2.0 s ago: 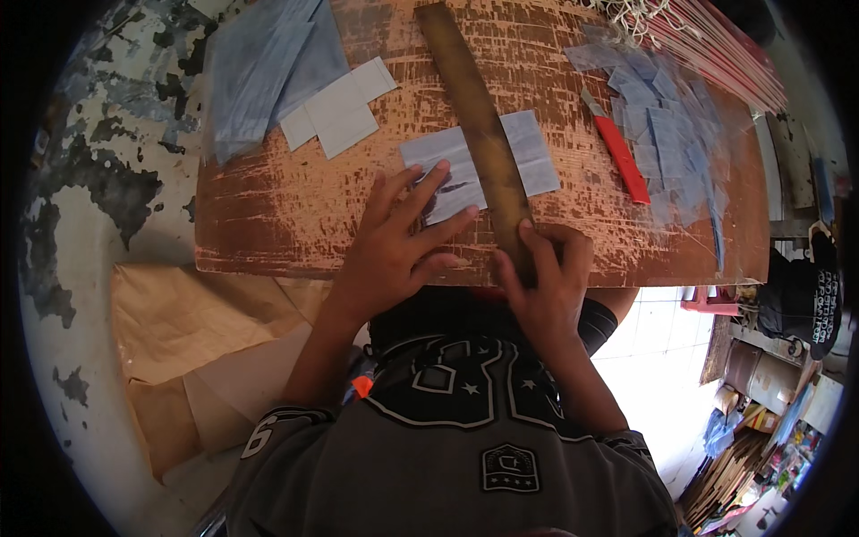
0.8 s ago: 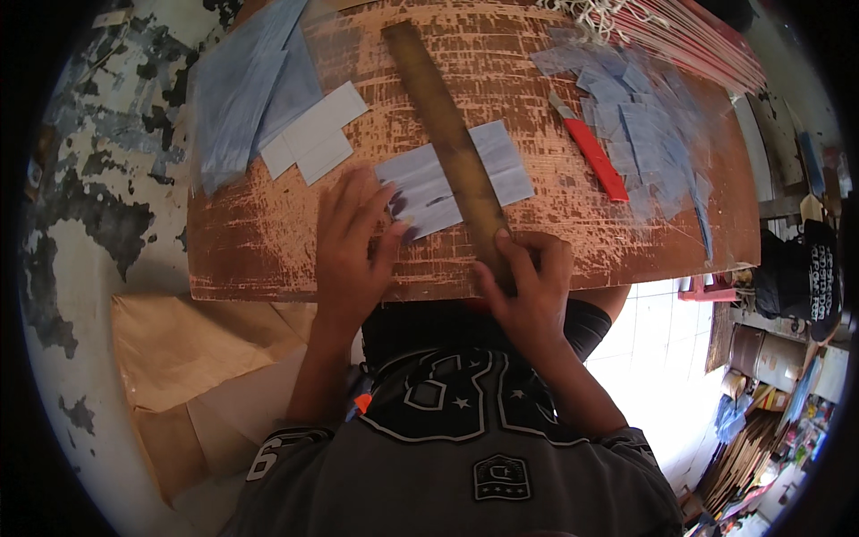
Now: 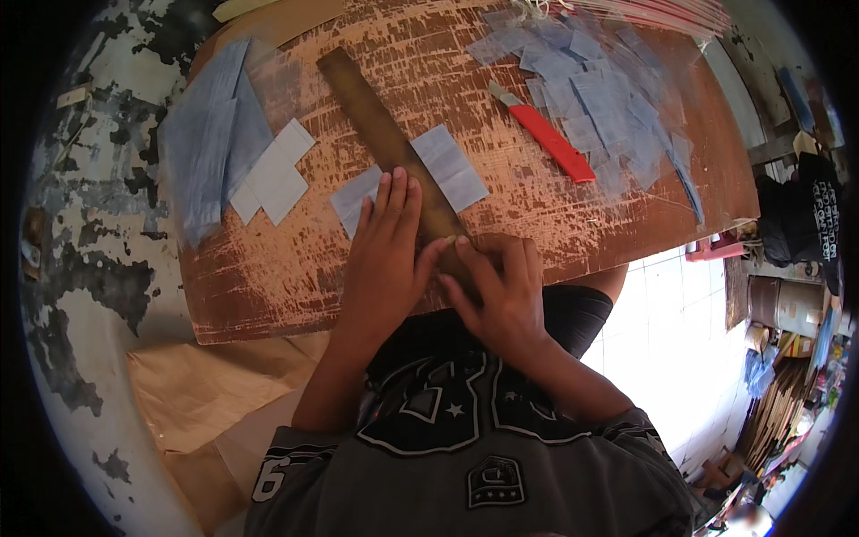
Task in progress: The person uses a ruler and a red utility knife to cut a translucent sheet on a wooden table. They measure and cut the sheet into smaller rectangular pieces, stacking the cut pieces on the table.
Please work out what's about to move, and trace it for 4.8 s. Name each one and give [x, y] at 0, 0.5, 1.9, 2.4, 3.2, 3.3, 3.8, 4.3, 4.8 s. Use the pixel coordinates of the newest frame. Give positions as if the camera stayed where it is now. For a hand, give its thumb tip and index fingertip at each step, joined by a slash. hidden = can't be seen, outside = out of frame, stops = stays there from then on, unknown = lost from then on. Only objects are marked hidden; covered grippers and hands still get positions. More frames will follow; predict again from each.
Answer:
red utility knife: [546, 134] [546, 134] [546, 134] [546, 134] [539, 123] [557, 123] [473, 221] [469, 222] [476, 237]
right hand: [448, 284]/[462, 244] [448, 284]/[462, 243] [448, 282]/[462, 242] [458, 277]/[470, 240] [545, 138]/[548, 108] [551, 148]/[554, 111] [495, 255]/[479, 199] [495, 255]/[474, 204] [500, 281]/[483, 220]

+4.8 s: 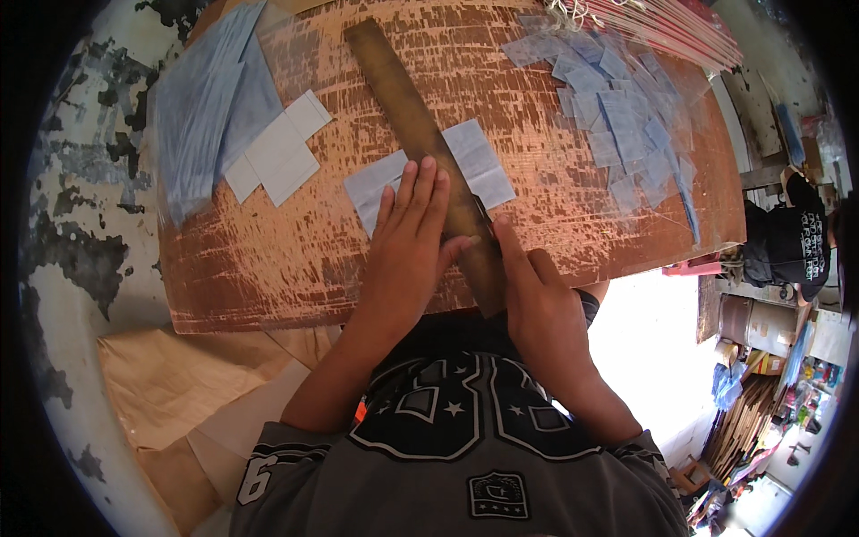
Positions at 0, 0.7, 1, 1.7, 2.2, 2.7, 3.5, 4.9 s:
red utility knife: [495, 238] [496, 222] [492, 223] [506, 262] [491, 220] [493, 233] [539, 208] [544, 203]
right hand: [514, 284]/[505, 221] [519, 258]/[507, 200] [512, 256]/[499, 202] [528, 300]/[518, 240] [507, 259]/[500, 195] [512, 268]/[502, 212] [549, 239]/[548, 191] [552, 241]/[557, 185]

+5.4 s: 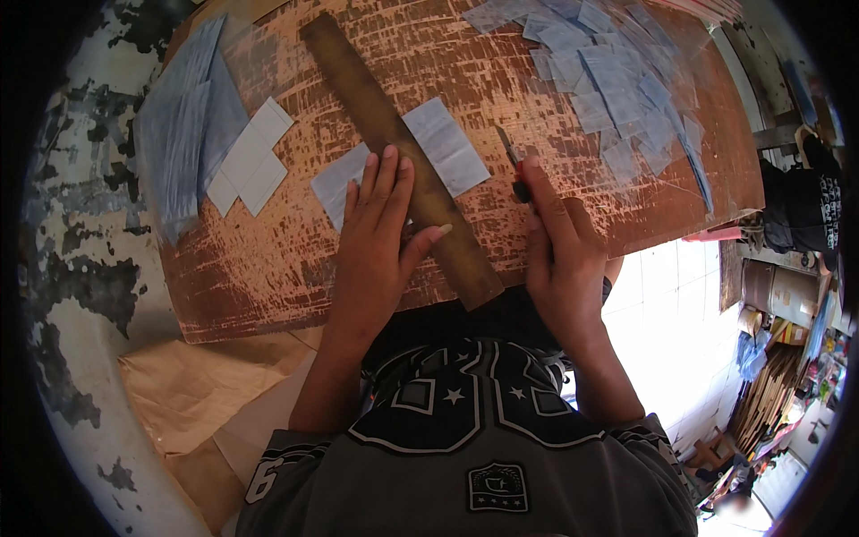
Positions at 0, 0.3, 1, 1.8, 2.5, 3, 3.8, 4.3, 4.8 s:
red utility knife: [521, 181] [472, 202] [453, 215] [497, 227] [565, 128] [563, 133] [564, 124] stops
left hand: [443, 231]/[405, 160] [439, 230]/[406, 159] [445, 229]/[411, 158] [446, 228]/[409, 156] [439, 229]/[425, 168] [440, 224]/[432, 168] unknown
right hand: [537, 223]/[531, 160] [506, 249]/[484, 185] [498, 254]/[476, 191] [530, 264]/[518, 203] [564, 150]/[581, 107] [554, 140]/[579, 101] [557, 131]/[582, 98] [554, 140]/[582, 104] [518, 194]/[545, 151]

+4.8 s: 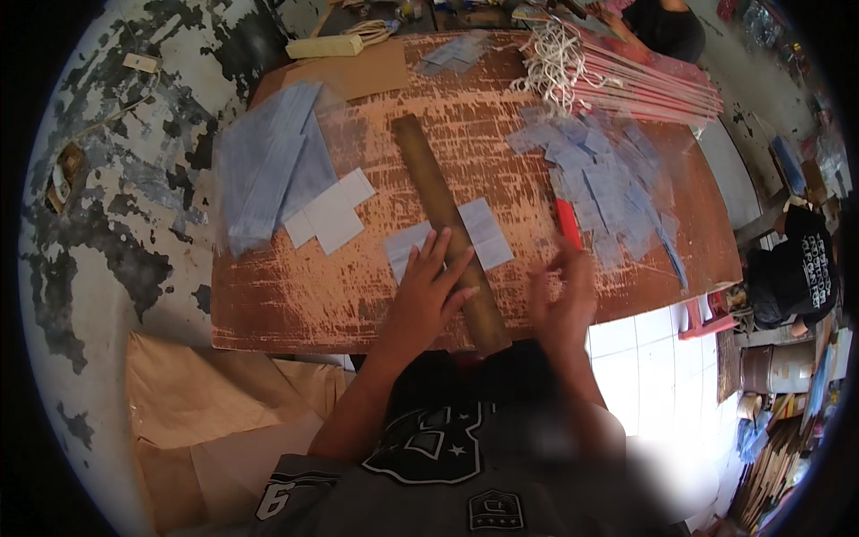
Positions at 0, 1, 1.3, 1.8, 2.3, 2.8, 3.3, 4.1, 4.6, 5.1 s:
long brown metal ruler: [450, 228] [494, 191] [522, 153] stops
stack of rectangular translucent sheets: [472, 235] [448, 244] [450, 245] [447, 246] [447, 247] [450, 243] [441, 233] [424, 228] [432, 214] [443, 202]
left hand: [471, 293]/[469, 249] [467, 286]/[450, 231] [466, 289]/[460, 244] [458, 283]/[458, 245] [461, 281]/[463, 245] [462, 281]/[463, 244] [419, 262]/[382, 218] [381, 250]/[376, 254] [369, 202]/[370, 201] [380, 208]/[379, 202]
right hand: [531, 273]/[552, 242] [561, 265]/[573, 202] [609, 201]/[609, 157] [514, 213]/[512, 201] [496, 219]/[501, 212] [493, 214]/[500, 216] [490, 207]/[495, 203] [486, 221]/[488, 209] [499, 221]/[494, 214] [497, 224]/[485, 224]

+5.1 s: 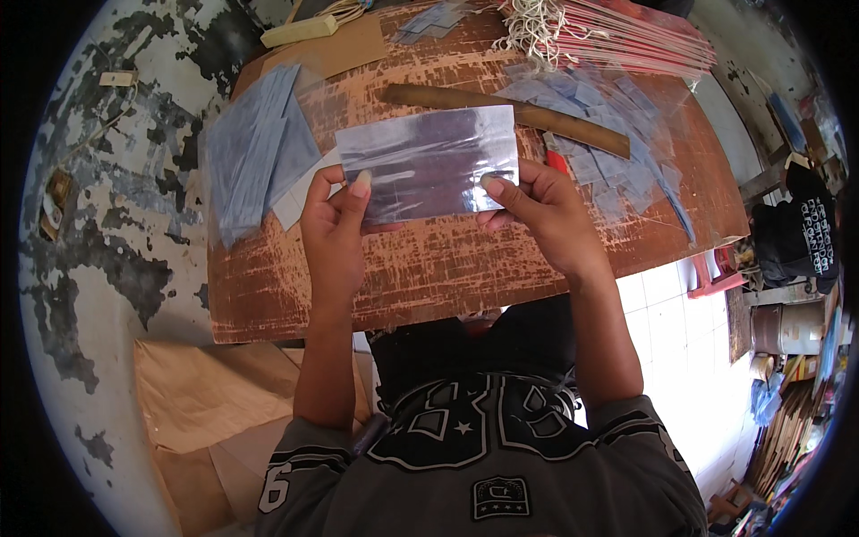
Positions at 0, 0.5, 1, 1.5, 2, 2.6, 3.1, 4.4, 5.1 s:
red utility knife: [557, 162] [557, 162] [557, 162] [557, 162] [557, 162] hidden hidden [570, 186] [574, 175]
stack of rectangular translucent sheets: [428, 164] [429, 150] [411, 135] [419, 128] [424, 137] [429, 141] [438, 153] [412, 181] [409, 195]
left hand: [363, 176]/[362, 172] [361, 168]/[360, 160] [347, 158]/[337, 148] [352, 155]/[346, 149] [359, 163]/[354, 157] [363, 165]/[363, 159] [374, 175]/[371, 174] [360, 178]/[358, 181] [358, 193]/[356, 198]
right hand: [487, 181]/[475, 183] [488, 169]/[486, 178] [526, 142]/[522, 140] [490, 139]/[487, 137] [552, 127]/[540, 141] [501, 156]/[489, 174] [511, 158]/[496, 171] [564, 173]/[577, 174] [567, 195]/[575, 179]

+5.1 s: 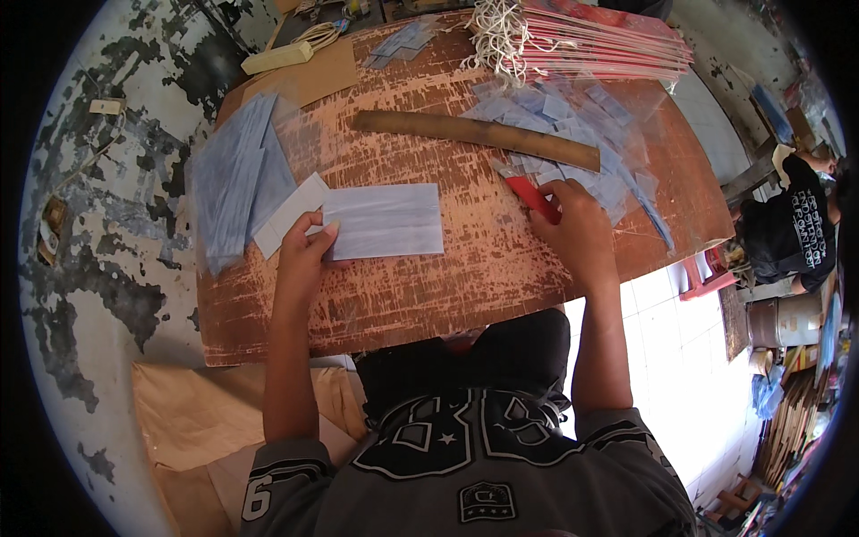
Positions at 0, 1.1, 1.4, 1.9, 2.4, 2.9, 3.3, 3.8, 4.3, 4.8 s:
red utility knife: [532, 197] [503, 177] stops
stack of rectangular translucent sheets: [383, 222] [387, 237] [390, 236] [390, 226] [403, 219] [416, 232] [411, 221] [410, 232] [411, 234] [412, 227]
left hand: [333, 222]/[332, 226] [335, 246]/[337, 248] [339, 248]/[341, 247] [336, 244]/[338, 241] [355, 241]/[351, 237] [373, 259]/[366, 249] [367, 253]/[365, 255] [373, 252]/[369, 265] [362, 262]/[352, 268] [441, 268]/[438, 250]
right hand: [537, 213]/[545, 196] [557, 161]/[560, 132] [556, 162]/[554, 134] [551, 148]/[555, 122] [465, 206]/[465, 205] [476, 221]/[474, 211] [479, 216]/[482, 210] [473, 238]/[466, 222] [476, 246]/[464, 237] [476, 246]/[465, 239]

